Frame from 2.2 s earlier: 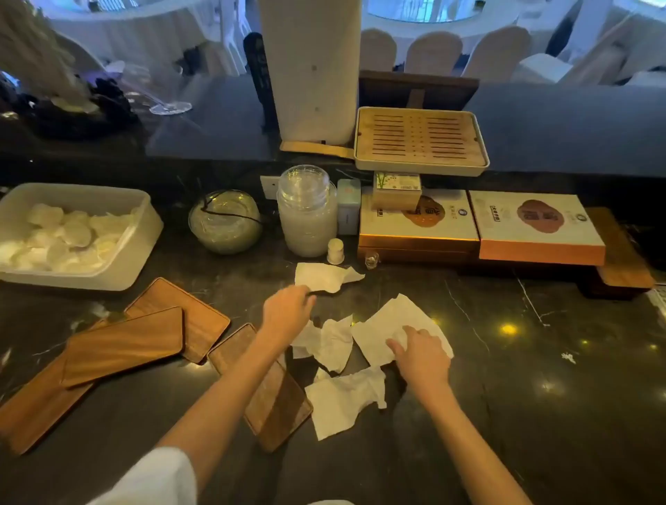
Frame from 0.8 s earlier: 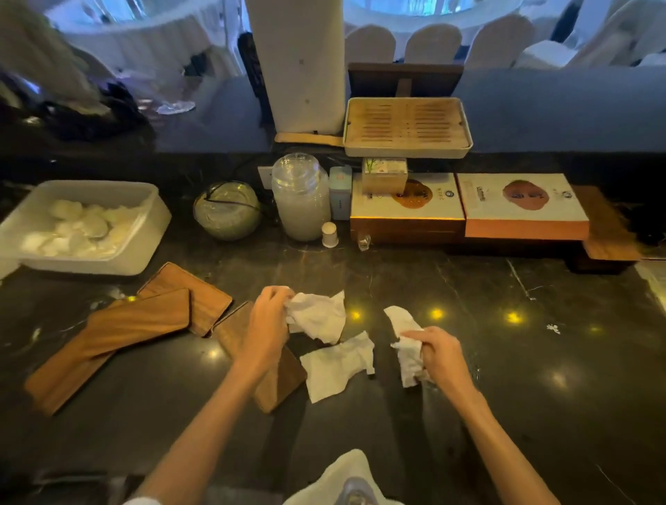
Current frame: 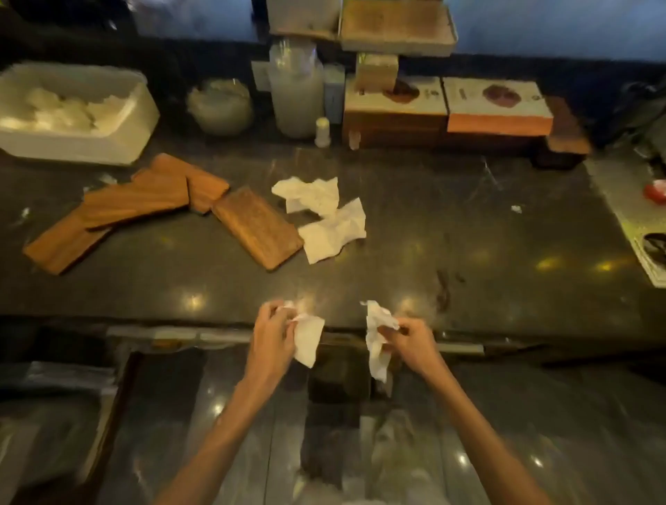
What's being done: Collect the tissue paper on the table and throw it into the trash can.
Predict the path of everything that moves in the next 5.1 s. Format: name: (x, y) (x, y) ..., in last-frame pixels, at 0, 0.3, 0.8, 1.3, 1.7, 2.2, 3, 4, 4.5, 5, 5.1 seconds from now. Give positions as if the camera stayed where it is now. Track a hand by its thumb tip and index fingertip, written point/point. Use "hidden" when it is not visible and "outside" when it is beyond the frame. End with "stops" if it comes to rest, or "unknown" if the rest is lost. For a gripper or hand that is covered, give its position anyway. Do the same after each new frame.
small white tissue: (306, 336) (308, 397) (326, 398) (332, 388) hidden hidden hidden hidden hidden hidden hidden
large white tissue: (378, 338) (360, 396) (353, 393) (350, 376) hidden hidden hidden hidden hidden hidden hidden
crumpled white tissue: (310, 195) (310, 195) (310, 195) (310, 195) (310, 195) (310, 195) (310, 195) (318, 192) (319, 200) (294, 205) (287, 217)
torn white tissue: (333, 231) (333, 231) (333, 231) (333, 231) (333, 231) (333, 231) (333, 231) (329, 227) (328, 233) (362, 233) (373, 240)
left hand: (290, 322)/(294, 314) (298, 387)/(301, 379) (319, 402)/(320, 387) (325, 381)/(325, 373) (329, 396)/(324, 375) (316, 403)/(308, 379) (283, 339)/(265, 297) (308, 189)/(313, 180) (305, 193)/(308, 189) (280, 206)/(288, 194) (274, 217)/(281, 208)
right hand: (382, 325)/(373, 330) (367, 401)/(356, 391) (353, 403)/(354, 387) (351, 389)/(350, 376) (344, 403)/(347, 378) (337, 406)/(346, 375) (398, 347)/(420, 286) (321, 235)/(330, 220) (329, 237)/(331, 229) (371, 236)/(370, 232) (383, 242)/(381, 239)

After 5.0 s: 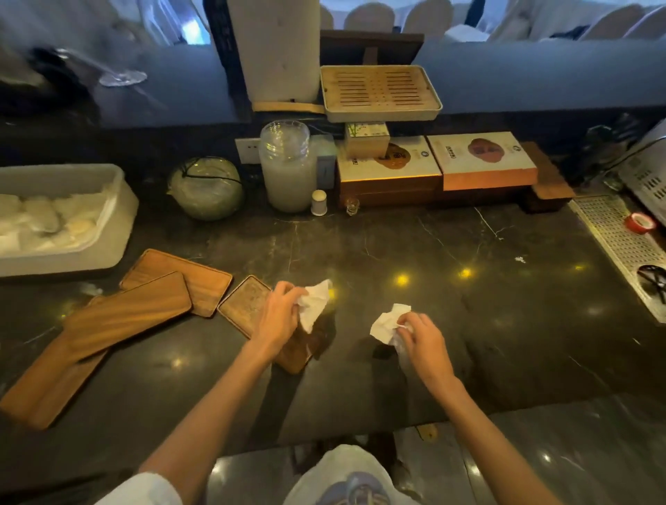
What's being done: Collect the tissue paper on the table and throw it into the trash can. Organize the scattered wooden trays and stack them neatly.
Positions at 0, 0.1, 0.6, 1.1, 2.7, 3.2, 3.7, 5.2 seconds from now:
crumpled white tissue: (313, 303) (310, 321) (340, 434) outside (353, 435) stops
torn white tissue: (390, 325) (403, 332) (446, 400) outside (368, 444) stops
left hand: (300, 309)/(306, 294) (298, 327)/(304, 314) (331, 457)/(339, 438) outside (354, 466)/(346, 443) (351, 497)/(335, 471) outside outside/(141, 473)
right hand: (402, 330)/(399, 325) (416, 336)/(413, 332) (463, 404)/(458, 398) outside (375, 460)/(375, 437) (384, 493)/(379, 453) outside/(463, 484) (288, 479)/(303, 404)

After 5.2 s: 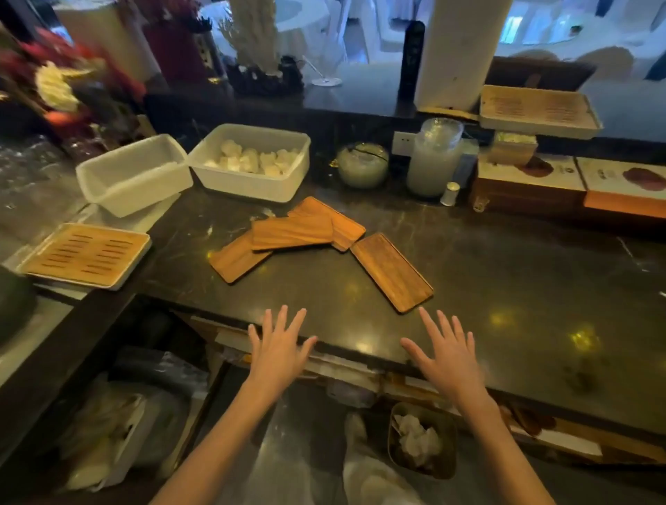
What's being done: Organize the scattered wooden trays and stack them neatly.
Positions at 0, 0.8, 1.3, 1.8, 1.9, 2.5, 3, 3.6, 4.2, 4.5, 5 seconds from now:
dark wooden tray: (391, 272) (391, 272) (394, 282) (445, 287) (466, 288) (474, 333) (475, 341) (467, 354) stops
left hand: (314, 335)/(302, 307) (334, 223)/(333, 227) (369, 239)/(367, 238) (409, 242)/(409, 240) (428, 252)/(428, 249) (443, 304)/(443, 303) (446, 304)/(444, 305) (464, 334)/(463, 306) (289, 237)/(288, 243) (254, 233)/(248, 239) (263, 222)/(263, 226)
right hand: (406, 339)/(422, 306) (369, 241)/(390, 234) (415, 284)/(436, 297) (499, 294)/(502, 292) (531, 291)/(534, 287) (555, 328)/(553, 320) (560, 331)/(552, 326) (529, 341)/(535, 321) (345, 227)/(346, 225) (319, 221)/(332, 215) (327, 215)/(337, 202)

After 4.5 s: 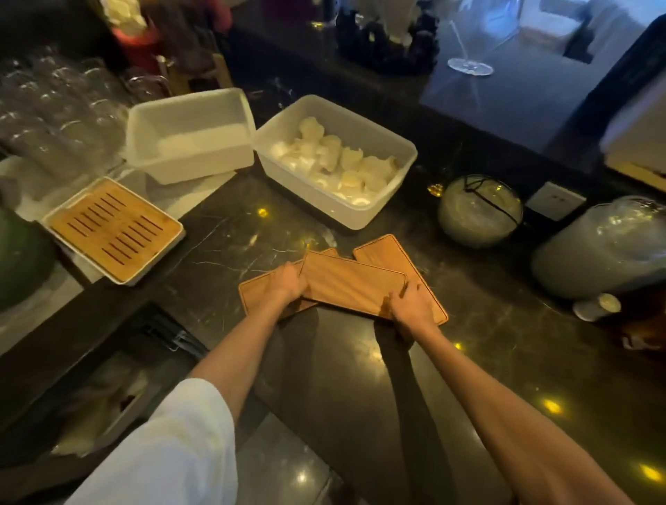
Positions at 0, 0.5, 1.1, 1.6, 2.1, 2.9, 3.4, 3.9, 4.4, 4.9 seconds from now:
diagonal-grain wooden tray: (352, 284) (362, 284) (586, 482) outside outside outside outside stops
brown wooden tray: (262, 292) (262, 292) (262, 292) (262, 292) (262, 292) (262, 292) (262, 292) (294, 287) (378, 321) outside
left hand: (302, 277)/(293, 277) (317, 268)/(316, 268) (557, 447)/(545, 453) outside/(531, 503) outside/(539, 504) (520, 471)/(503, 459) (302, 320)/(290, 307) (256, 308)/(246, 304) (324, 326)/(317, 306) (537, 495)/(528, 468)
right hand: (391, 289)/(411, 279) (406, 292)/(426, 272) outside outside outside outside (374, 336)/(374, 308) (327, 285)/(334, 262) (435, 332)/(440, 304) outside

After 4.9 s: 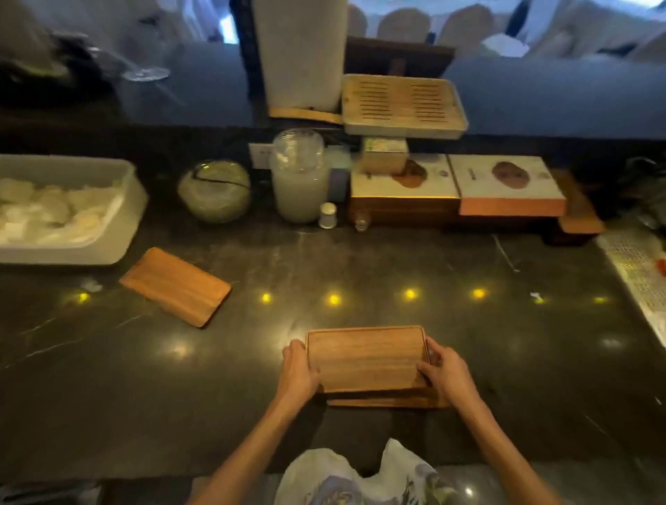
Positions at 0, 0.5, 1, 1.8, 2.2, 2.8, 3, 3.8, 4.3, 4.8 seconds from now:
brown wooden tray: (367, 359) (385, 377) (387, 378) (388, 377) (387, 378) (386, 377) (386, 377) (386, 377) (386, 377) hidden
orange-brown wooden tray: (176, 286) (176, 286) (176, 286) (176, 286) (176, 286) (176, 286) (176, 286) (192, 294) (306, 323) (384, 379)
left hand: (321, 366)/(309, 353) (343, 382)/(330, 365) (346, 384)/(334, 363) (347, 376)/(335, 358) (348, 379)/(334, 360) (268, 351)/(253, 331) (183, 320)/(168, 301) (140, 285)/(130, 281) (252, 330)/(236, 324) (335, 381)/(329, 375)
right hand: (415, 365)/(420, 338) (433, 384)/(440, 354) (438, 384)/(443, 353) (436, 386)/(438, 356) (438, 383)/(439, 359) (358, 343)/(367, 310) (264, 326)/(277, 293) (223, 296)/(235, 282) (356, 324)/(362, 301) (449, 388)/(444, 356)

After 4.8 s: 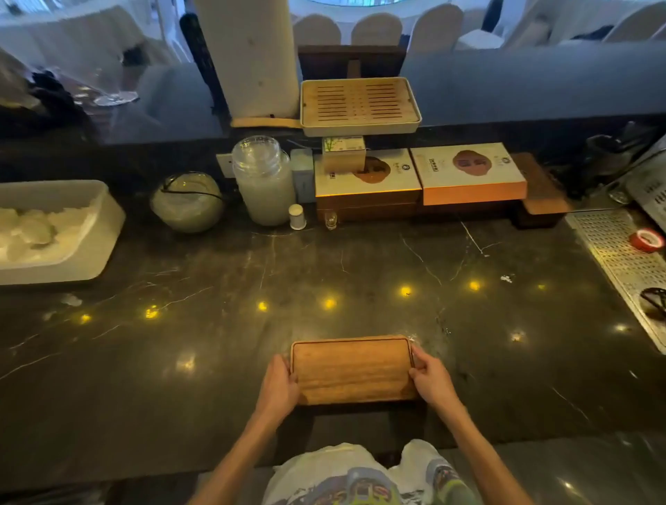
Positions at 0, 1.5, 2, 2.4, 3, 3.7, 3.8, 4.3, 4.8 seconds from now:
orange-brown wooden tray: (353, 371) (355, 368) (355, 367) (355, 367) (351, 332) (349, 340) (343, 341) (346, 345) (347, 345)
left hand: (301, 375)/(294, 369) (312, 367)/(313, 355) (308, 369)/(315, 361) (304, 361)/(298, 357) (306, 366)/(297, 337) (310, 362)/(315, 333) (310, 362)/(315, 335) (313, 371)/(315, 341) (310, 373)/(299, 342)
right hand: (414, 374)/(410, 344) (408, 348)/(410, 347) (412, 340)/(403, 353) (403, 346)/(404, 348) (399, 354)/(404, 326) (376, 369)/(390, 312) (358, 380)/(367, 318) (381, 366)/(382, 332) (383, 371)/(393, 343)

